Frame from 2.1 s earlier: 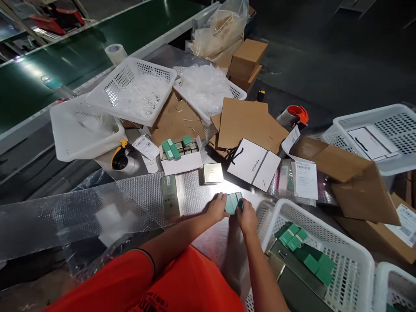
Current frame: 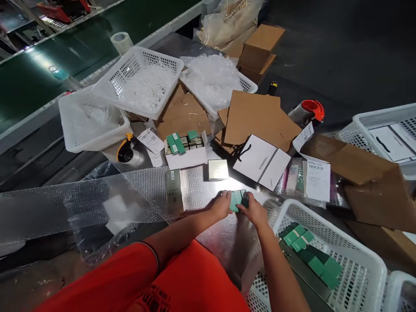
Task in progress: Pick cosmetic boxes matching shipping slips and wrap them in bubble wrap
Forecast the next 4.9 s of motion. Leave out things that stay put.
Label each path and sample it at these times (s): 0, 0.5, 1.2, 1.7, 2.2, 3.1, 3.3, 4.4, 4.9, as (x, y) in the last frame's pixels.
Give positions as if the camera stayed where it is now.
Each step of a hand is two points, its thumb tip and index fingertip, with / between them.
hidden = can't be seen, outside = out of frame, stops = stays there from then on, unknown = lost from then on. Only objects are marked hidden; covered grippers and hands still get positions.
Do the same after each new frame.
right hand: (240, 204)/(245, 195) (238, 203)/(244, 196) (241, 201)/(246, 194) (240, 203)/(244, 192) (238, 203)/(237, 189) (243, 200)/(248, 190) (250, 200)/(251, 194) (244, 200)/(247, 193) (239, 202)/(241, 198)

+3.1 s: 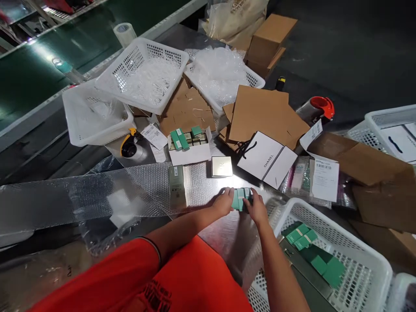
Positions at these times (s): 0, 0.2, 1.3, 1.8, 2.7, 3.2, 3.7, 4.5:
bunch of small green cosmetic boxes: (241, 198) (243, 199) (240, 199) (239, 197) (236, 194) (240, 195) (248, 215) (250, 200)
left hand: (232, 211)/(235, 189) (232, 209)/(235, 189) (235, 207)/(236, 193) (231, 210)/(235, 189) (227, 205)/(230, 192) (231, 200)/(230, 195) (248, 222)/(245, 201) (221, 218)/(223, 212)
right hand: (246, 197)/(251, 188) (253, 198)/(254, 192) (247, 198)/(250, 191) (242, 199)/(244, 196) (228, 200)/(243, 195) (232, 199)/(245, 197) (237, 221)/(248, 212) (239, 203)/(254, 199)

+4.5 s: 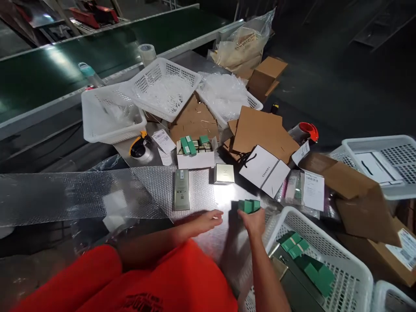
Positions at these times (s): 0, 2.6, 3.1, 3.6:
long gold cosmetic box: (181, 189) (182, 188) (179, 181) (185, 184)
long bubble wrap sheet: (107, 194) (107, 194) (86, 195) (94, 195)
left hand: (223, 220)/(225, 215) (175, 182)/(174, 173) (182, 191)/(181, 183) (190, 194)/(190, 191)
right hand: (238, 208)/(252, 206) (212, 196)/(212, 198) (184, 199)/(181, 199) (189, 208)/(186, 201)

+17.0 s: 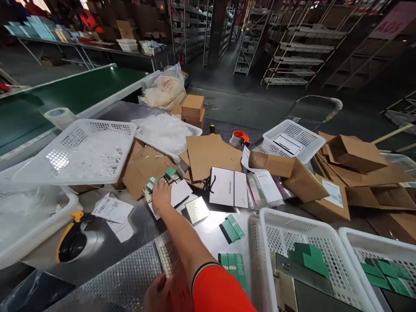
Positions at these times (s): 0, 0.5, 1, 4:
long bubble wrap sheet: hidden (114, 295) outside outside
bunch of slim green cosmetic boxes: (155, 183) (290, 233) (219, 244) (209, 237)
right hand: (155, 189)/(156, 179) (289, 232)/(281, 225) (217, 236)/(221, 237) (217, 231)/(222, 220)

